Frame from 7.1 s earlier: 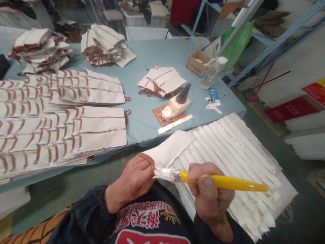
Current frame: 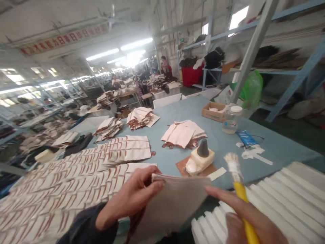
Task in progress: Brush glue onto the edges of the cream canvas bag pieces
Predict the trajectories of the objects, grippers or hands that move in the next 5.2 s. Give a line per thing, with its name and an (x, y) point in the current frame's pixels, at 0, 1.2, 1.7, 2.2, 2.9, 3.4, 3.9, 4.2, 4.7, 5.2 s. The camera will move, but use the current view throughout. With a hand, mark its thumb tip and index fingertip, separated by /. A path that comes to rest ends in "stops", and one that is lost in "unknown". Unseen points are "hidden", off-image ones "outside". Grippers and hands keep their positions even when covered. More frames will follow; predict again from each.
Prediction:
cream canvas bag piece with brown trim: (170, 207) outside outside outside outside outside outside outside outside (142, 229)
left hand: (164, 180)/(157, 187) outside outside outside outside outside outside outside outside outside

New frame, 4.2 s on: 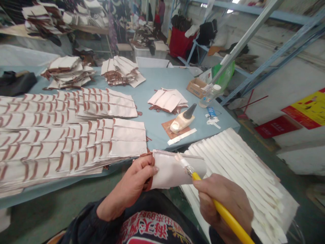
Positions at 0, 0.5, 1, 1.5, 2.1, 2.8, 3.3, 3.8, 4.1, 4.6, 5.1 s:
yellow-handled glue brush: (214, 201) (186, 198) (206, 172) (194, 169) (191, 166) (222, 170) (213, 170) (227, 189) (241, 175) (204, 195) (194, 202)
cream canvas bag piece with brown trim: (172, 169) (174, 160) (155, 154) (157, 157) (161, 157) (164, 161) (169, 177) (176, 173) (166, 156) (160, 154) (161, 155)
left hand: (159, 169)/(151, 173) (159, 170)/(160, 181) (154, 174)/(155, 187) (155, 175)/(159, 185) (157, 174)/(159, 185) (158, 177)/(161, 190) (174, 199)/(176, 198) (177, 167)/(178, 167) (175, 162)/(165, 176) (162, 172)/(167, 179) (163, 176)/(168, 181)
right hand: (200, 187)/(191, 186) (175, 197)/(166, 193) (189, 162)/(184, 168) (181, 162)/(177, 172) (192, 156)/(184, 170) (211, 160)/(202, 167) (204, 165)/(196, 162) (217, 186)/(205, 176) (251, 168)/(229, 173) (192, 190)/(184, 188) (185, 202)/(177, 196)

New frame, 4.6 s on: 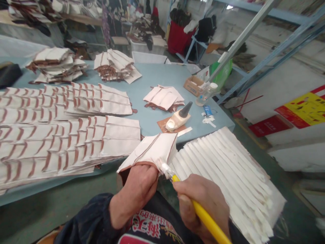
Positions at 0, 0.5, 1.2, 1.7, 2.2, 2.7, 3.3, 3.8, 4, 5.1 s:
yellow-handled glue brush: (192, 201) (181, 209) (218, 201) (203, 188) (209, 162) (217, 164) (204, 168) (245, 169) (220, 168) (204, 163)
cream canvas bag piece with brown trim: (151, 155) (152, 155) (154, 152) (155, 156) (167, 172) (172, 186) (173, 194) (164, 172) (163, 168) (172, 175)
left hand: (152, 173)/(158, 180) (153, 177)/(159, 182) (155, 175)/(162, 182) (156, 173)/(159, 182) (164, 160)/(160, 168) (163, 176)/(165, 181) (164, 184)/(170, 189) (161, 187)/(160, 197) (162, 194)/(164, 206) (164, 180)/(164, 177)
right hand: (180, 197)/(172, 193) (171, 209)/(164, 202) (197, 192)/(188, 188) (195, 177)/(183, 183) (207, 152)/(193, 162) (209, 158)/(194, 163) (200, 162)/(187, 169) (242, 160)/(226, 164) (213, 162)/(205, 156) (195, 161)/(189, 153)

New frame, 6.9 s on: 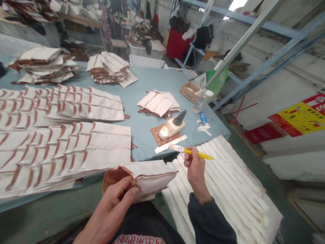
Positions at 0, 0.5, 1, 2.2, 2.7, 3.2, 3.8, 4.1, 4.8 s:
yellow-handled glue brush: (191, 152) (173, 133) (170, 133) (175, 138) (175, 139) (168, 143) (191, 172) (188, 198) (167, 203)
cream canvas bag piece with brown trim: (142, 180) (135, 181) (132, 181) (135, 184) (135, 186) (136, 187) (133, 184) (135, 184) (125, 185)
left hand: (137, 185)/(136, 199) (133, 187)/(136, 197) (134, 187)/(137, 188) (138, 190)/(142, 200) (138, 193)/(142, 202) (139, 192)/(140, 205) (132, 194)/(133, 209) (126, 205)/(129, 224) (114, 205)/(116, 223)
right hand: (194, 146)/(186, 150) (169, 131)/(170, 131) (166, 132)/(167, 130) (173, 136)/(174, 136) (174, 137)/(174, 138) (166, 140)/(167, 140) (193, 158)/(185, 169) (189, 184)/(174, 196) (166, 189)/(153, 202)

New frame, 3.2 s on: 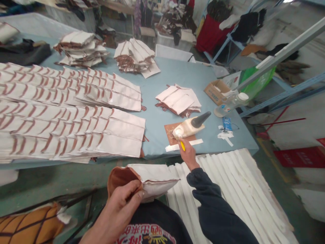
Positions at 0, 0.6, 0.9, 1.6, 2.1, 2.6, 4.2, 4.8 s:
yellow-handled glue brush: (181, 142) (213, 190) (212, 230) (182, 224) (190, 191) (216, 232) outside hidden
cream canvas bag piece with brown trim: (143, 182) (141, 180) (144, 182) (133, 179) (136, 178) (157, 216) (153, 216) (146, 196)
left hand: (146, 188)/(145, 200) (139, 190)/(138, 205) (132, 201)/(132, 222) (120, 196)/(120, 217) (135, 192)/(134, 209) (160, 203)/(151, 204) unknown
right hand: (180, 139)/(180, 139) (221, 175)/(205, 182) (219, 215)/(190, 216) (184, 207)/(163, 213) (202, 182)/(183, 189) (218, 226)/(193, 213) outside/(171, 221) unknown

